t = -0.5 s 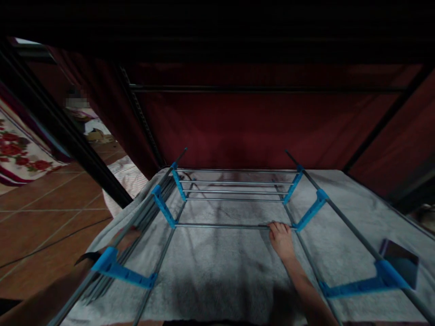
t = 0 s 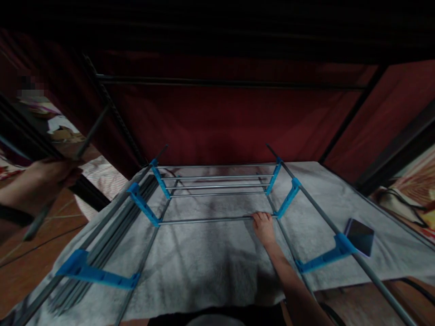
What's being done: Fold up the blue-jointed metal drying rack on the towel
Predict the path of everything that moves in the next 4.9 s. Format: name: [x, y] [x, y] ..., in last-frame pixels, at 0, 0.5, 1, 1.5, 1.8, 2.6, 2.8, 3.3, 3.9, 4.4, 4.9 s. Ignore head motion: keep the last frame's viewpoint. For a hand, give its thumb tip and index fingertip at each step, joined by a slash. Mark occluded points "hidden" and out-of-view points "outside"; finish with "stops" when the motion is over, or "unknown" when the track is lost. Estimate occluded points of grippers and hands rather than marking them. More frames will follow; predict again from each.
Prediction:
grey metal rod: hidden [176, 148] [197, 218] [208, 236] [215, 236] [211, 229] [211, 226] stops
right hand: [257, 222]/[250, 218] [257, 221]/[250, 218] [257, 221]/[251, 218] [259, 222]/[253, 216] [261, 230]/[258, 219] [271, 219]/[271, 221] [271, 216]/[272, 221] [269, 218]/[270, 221] stops

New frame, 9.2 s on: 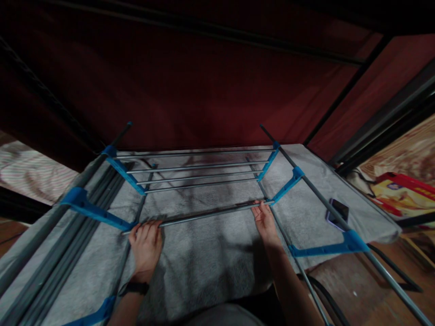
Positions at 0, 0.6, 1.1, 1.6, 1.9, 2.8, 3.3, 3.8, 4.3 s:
grey metal rod: [201, 216] [202, 218] [200, 217] [201, 217] [200, 218] [206, 220] [211, 230] [215, 232] [217, 234]
left hand: [159, 230]/[163, 222] [159, 231]/[164, 222] [159, 230]/[163, 222] [160, 230]/[163, 222] [159, 230]/[163, 222] [169, 231]/[170, 226] [171, 232]/[170, 235] [171, 238]/[173, 237] [173, 238]/[173, 242]
right hand: [261, 203]/[263, 204] [263, 206]/[264, 205] [262, 203]/[263, 202] [263, 202]/[263, 204] [262, 205]/[262, 204] [264, 206]/[264, 206] [266, 211]/[267, 217] [268, 211]/[270, 219] [271, 213]/[270, 218]

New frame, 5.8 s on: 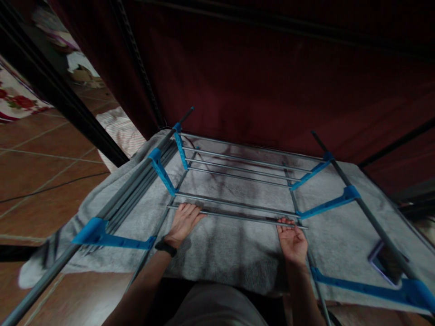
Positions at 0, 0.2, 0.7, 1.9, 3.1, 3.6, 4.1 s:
grey metal rod: [235, 216] [234, 216] [235, 216] [235, 215] [230, 207] stops
left hand: [204, 215]/[201, 214] [202, 213]/[201, 211] [202, 213]/[201, 209] [198, 211]/[201, 208] [195, 211]/[194, 206] stops
right hand: [294, 225]/[294, 224] [289, 224]/[291, 221] [292, 222]/[292, 223] [292, 221]/[291, 220] [293, 210]/[295, 214] [295, 207]/[294, 215] [292, 208]/[288, 210]

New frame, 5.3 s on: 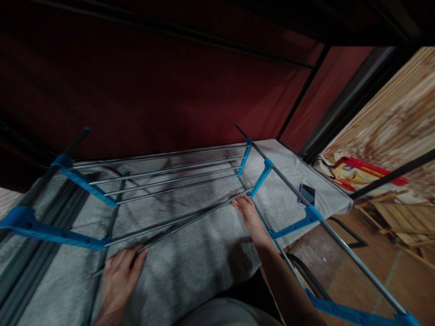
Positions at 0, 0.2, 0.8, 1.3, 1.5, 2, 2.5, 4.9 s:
left hand: [143, 257]/[147, 250] [143, 258]/[148, 250] [142, 255]/[144, 247] [140, 245]/[140, 239] [140, 240]/[139, 235] [139, 237]/[139, 233] [127, 238]/[121, 231] [66, 229]/[79, 237]
right hand: [237, 198]/[240, 201] [239, 196]/[240, 198] [240, 195]/[242, 198] [241, 197]/[243, 199] [241, 197]/[244, 199] [228, 203]/[227, 208] [209, 209]/[202, 205] [76, 251]/[84, 242]

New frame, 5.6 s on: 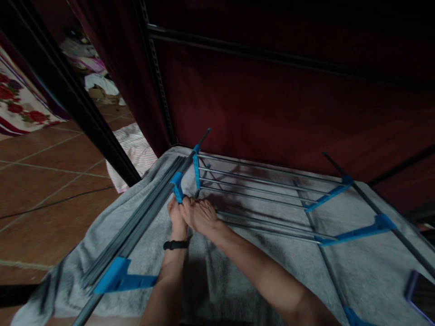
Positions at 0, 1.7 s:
right hand: [184, 207]/[184, 206] [192, 211]/[186, 208]

